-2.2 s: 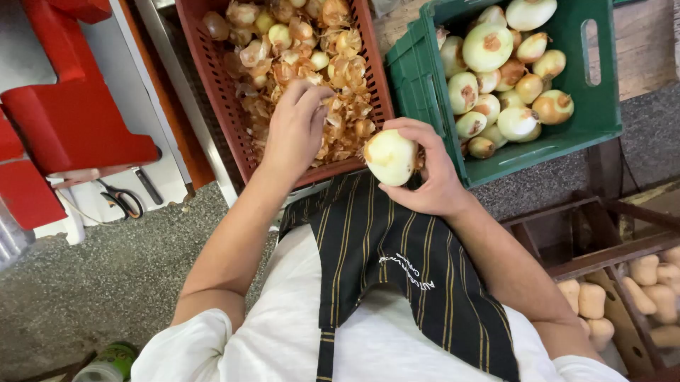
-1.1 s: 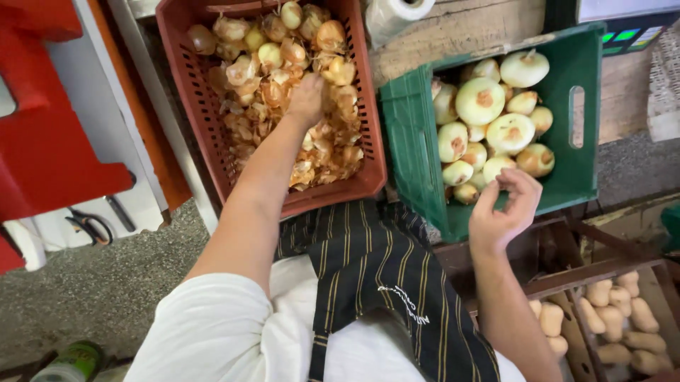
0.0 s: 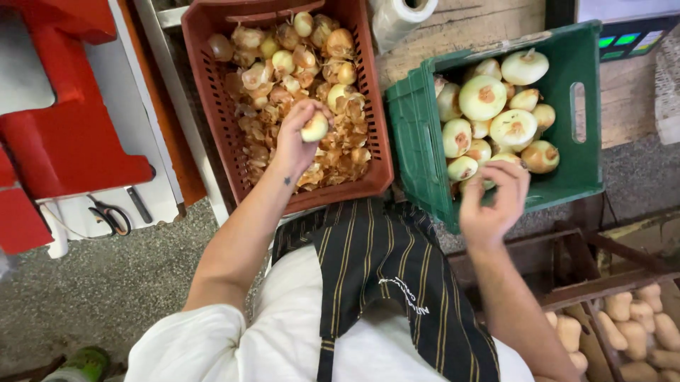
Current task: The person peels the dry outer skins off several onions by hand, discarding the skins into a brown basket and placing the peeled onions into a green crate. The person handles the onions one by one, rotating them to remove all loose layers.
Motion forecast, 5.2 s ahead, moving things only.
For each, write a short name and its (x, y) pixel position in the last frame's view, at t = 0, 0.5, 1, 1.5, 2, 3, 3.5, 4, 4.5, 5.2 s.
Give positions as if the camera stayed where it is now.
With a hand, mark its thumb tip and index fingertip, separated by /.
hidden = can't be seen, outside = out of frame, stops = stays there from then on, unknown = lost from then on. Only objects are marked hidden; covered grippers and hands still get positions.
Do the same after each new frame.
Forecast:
small pale onion: (313, 126) (354, 139) (365, 164) (384, 159) (381, 189) (487, 145) stops
oval yellowish onion: (283, 62) (283, 62) (283, 62) (283, 62) (283, 62) (285, 61) (294, 79) (326, 121) (431, 164) (557, 142)
left hand: (314, 107)/(321, 106) (332, 141)/(351, 117) (340, 146)/(359, 144) (376, 190)/(378, 146) (357, 190)/(350, 195) (291, 80)/(290, 59) (281, 65)/(291, 75) (346, 142)/(325, 104) (330, 151)/(327, 143) (292, 102)/(288, 90)
right hand: (478, 169)/(478, 170) (344, 171)/(361, 123) (357, 189)/(371, 149) (399, 173)/(388, 138) (373, 211)/(384, 170) (489, 179)/(508, 171) (486, 176)/(503, 170) (456, 173)/(464, 164) (414, 175)/(435, 144) (476, 177)/(492, 168)

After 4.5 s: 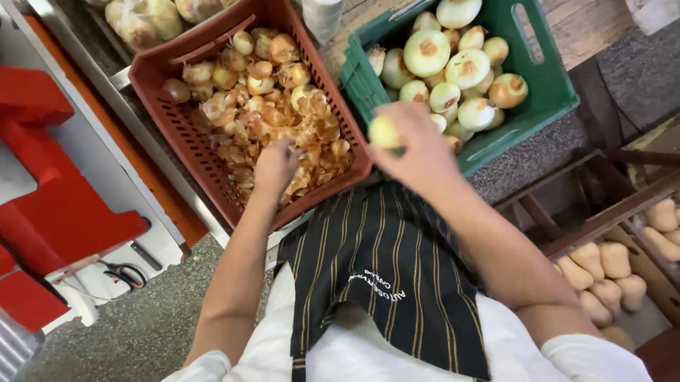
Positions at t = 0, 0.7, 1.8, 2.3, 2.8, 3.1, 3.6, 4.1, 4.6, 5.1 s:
oval yellowish onion: (386, 133) (511, 69) stops
small pointed golden onion: hidden hidden (280, 130) (321, 151) (343, 158) (344, 159) (342, 161) (344, 159) (349, 159) (350, 152)
left hand: (301, 152)/(297, 146) (259, 119)/(252, 109) (292, 141)/(288, 121) (346, 171)/(324, 138) (319, 149)/(324, 150) (339, 169)/(339, 137) (335, 170)/(332, 147) (322, 156)/(333, 142) (330, 152)/(335, 143) (279, 144)/(277, 128)
right hand: (371, 148)/(378, 112) (434, 130)/(445, 116) (438, 126)/(442, 117) (373, 160)/(366, 143) (331, 183)/(343, 134) (340, 180)/(338, 139) (341, 183)/(339, 135) (347, 181)/(346, 129) (341, 183)/(345, 133) (364, 152)/(346, 135)

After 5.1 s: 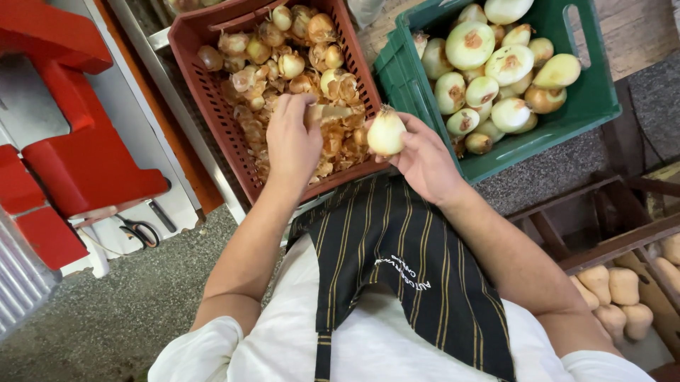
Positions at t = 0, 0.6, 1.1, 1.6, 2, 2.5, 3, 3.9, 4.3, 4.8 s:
small pointed golden onion: (386, 134) (381, 132) (379, 131) (396, 141) (389, 151) (386, 153) (388, 154) (389, 158) (447, 61) hidden
left hand: (313, 118)/(314, 101) (370, 150)/(375, 115) (347, 139)/(358, 134) (342, 122)/(350, 93) (367, 147)/(375, 144) (366, 150)/(378, 141) (370, 158)/(366, 156) (365, 155)/(373, 145) (341, 131)/(336, 119) (304, 79)/(297, 68)
right hand: (401, 134)/(384, 117) (387, 143)/(390, 112) (398, 135)/(392, 105) (414, 129)/(384, 116) (405, 138)/(384, 138) (397, 142)/(381, 137) (400, 146)/(383, 140) (383, 172)/(389, 141) (439, 128)/(467, 89) (459, 133)/(463, 122)

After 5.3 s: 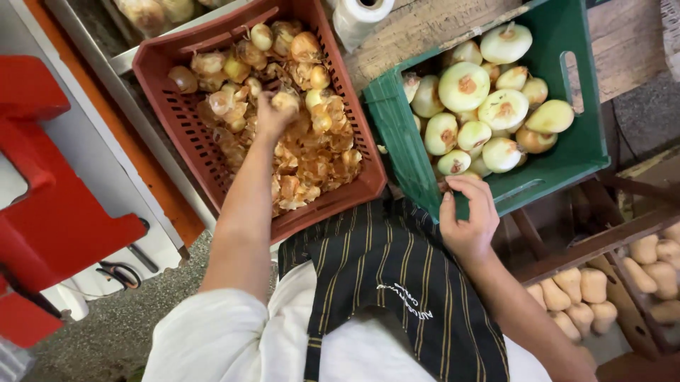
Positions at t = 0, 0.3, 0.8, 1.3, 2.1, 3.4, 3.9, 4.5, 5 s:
large greenish-yellow onion: (284, 104) (279, 142) (326, 229) (354, 266) (352, 274) (327, 290) (342, 282) (363, 274) (352, 290)
left hand: (303, 111)/(279, 97) (265, 127)/(266, 113) (292, 167)/(307, 167) (344, 222)/(331, 202) (339, 233)/(334, 231) (354, 241)/(328, 175) (327, 220)/(338, 187) (290, 178)/(300, 170) (345, 231)/(364, 217)
right hand: (449, 187)/(450, 184) (446, 189)/(443, 187) (329, 206)/(330, 161) (336, 233)/(345, 176) (342, 234)/(347, 170) (345, 234)/(345, 212) (337, 234)/(353, 197) (369, 231)/(400, 169) (361, 237)/(368, 172)

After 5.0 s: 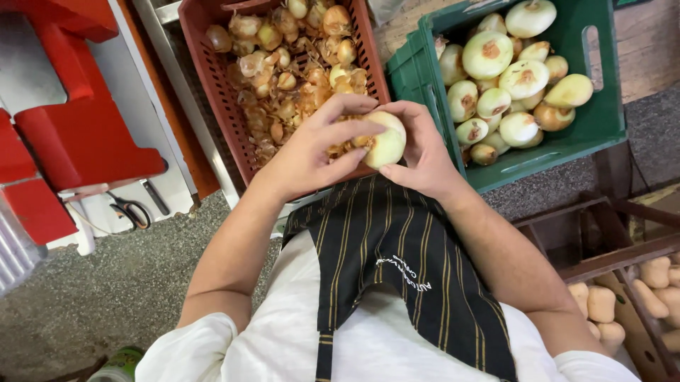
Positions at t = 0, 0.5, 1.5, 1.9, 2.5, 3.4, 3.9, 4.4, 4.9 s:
left hand: (365, 150)/(386, 131) (360, 158)/(355, 157) (337, 111)/(334, 85) (364, 141)/(366, 94) (360, 138)/(365, 137) (365, 137)/(361, 139) (306, 103)/(300, 99) (358, 126)/(367, 124) (363, 145)/(366, 128)
right hand: (377, 174)/(389, 109) (384, 187)/(386, 122) (396, 145)/(380, 108) (360, 150)/(385, 89) (370, 150)/(376, 107) (372, 134)/(385, 112) (372, 164)/(416, 105) (371, 183)/(392, 118) (367, 169)/(377, 130)

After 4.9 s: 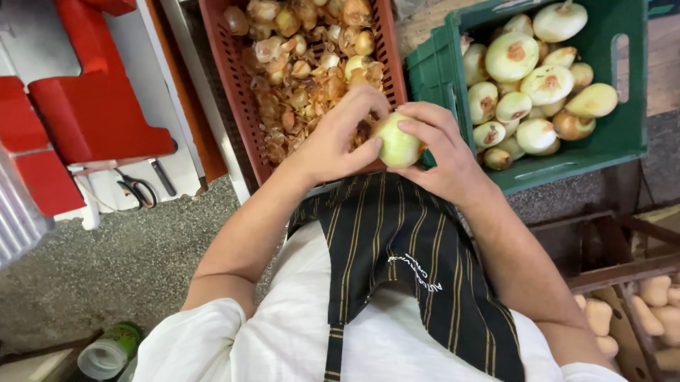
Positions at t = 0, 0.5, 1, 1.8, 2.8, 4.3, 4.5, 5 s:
large greenish-yellow onion: (397, 140) (397, 143) (410, 138) (419, 122) (412, 135) (407, 152) stops
left hand: (383, 137)/(388, 120) (377, 132)/(378, 128) (342, 102)/(351, 100) (363, 125)/(366, 134) (397, 170)/(407, 111) (345, 92)/(346, 90) (378, 126)/(375, 100) (378, 120)/(380, 126)
right hand: (384, 163)/(399, 124) (385, 161)/(397, 127) (397, 172)/(429, 116) (453, 122)/(420, 102) (434, 123)/(407, 118) (389, 177)/(417, 134) (388, 170)/(415, 130) (390, 170)/(415, 131)

